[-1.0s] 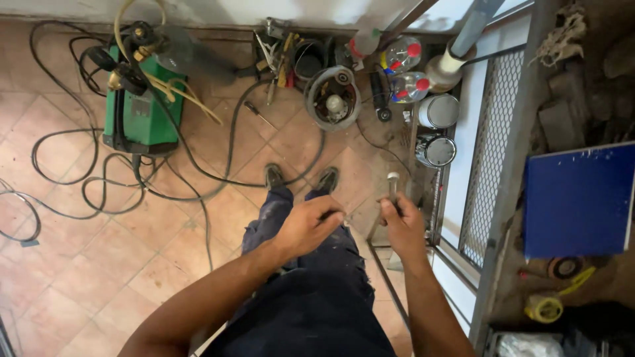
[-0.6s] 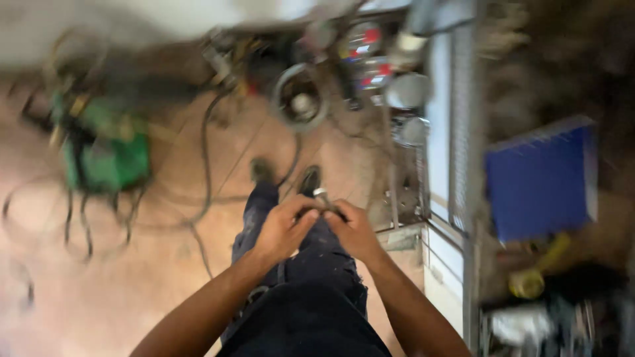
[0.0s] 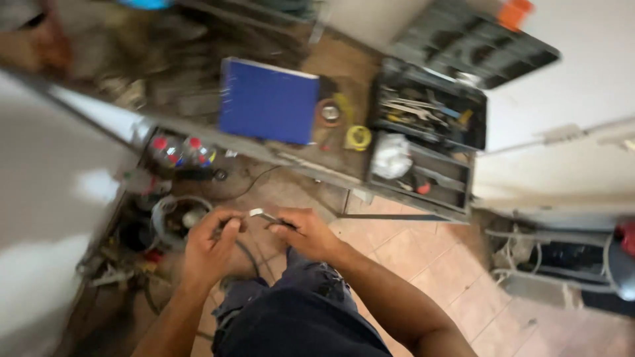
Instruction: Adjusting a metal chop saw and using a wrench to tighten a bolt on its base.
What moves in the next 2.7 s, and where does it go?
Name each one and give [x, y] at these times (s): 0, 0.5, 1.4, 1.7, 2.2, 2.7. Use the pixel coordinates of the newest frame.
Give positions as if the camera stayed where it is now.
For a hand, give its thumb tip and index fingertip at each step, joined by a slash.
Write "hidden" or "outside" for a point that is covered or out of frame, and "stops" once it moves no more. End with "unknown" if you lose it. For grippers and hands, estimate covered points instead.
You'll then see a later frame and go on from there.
metal socket wrench with shiny head: [269, 218] [397, 173] [480, 117] [479, 107] [477, 110] [371, 130]
small dark metal tool: [219, 229] [360, 166] [416, 127] [426, 116] [393, 152] [359, 188]
left hand: [237, 219]/[243, 215] [369, 161]/[370, 165] [425, 125]/[425, 123] [440, 119]/[433, 113] [408, 165]/[406, 161] [364, 187]/[359, 180]
right hand: [269, 225]/[279, 231] [403, 178]/[394, 177] [479, 120]/[467, 121] [479, 111]/[465, 116] [475, 115]/[462, 120] [377, 141]/[365, 144]

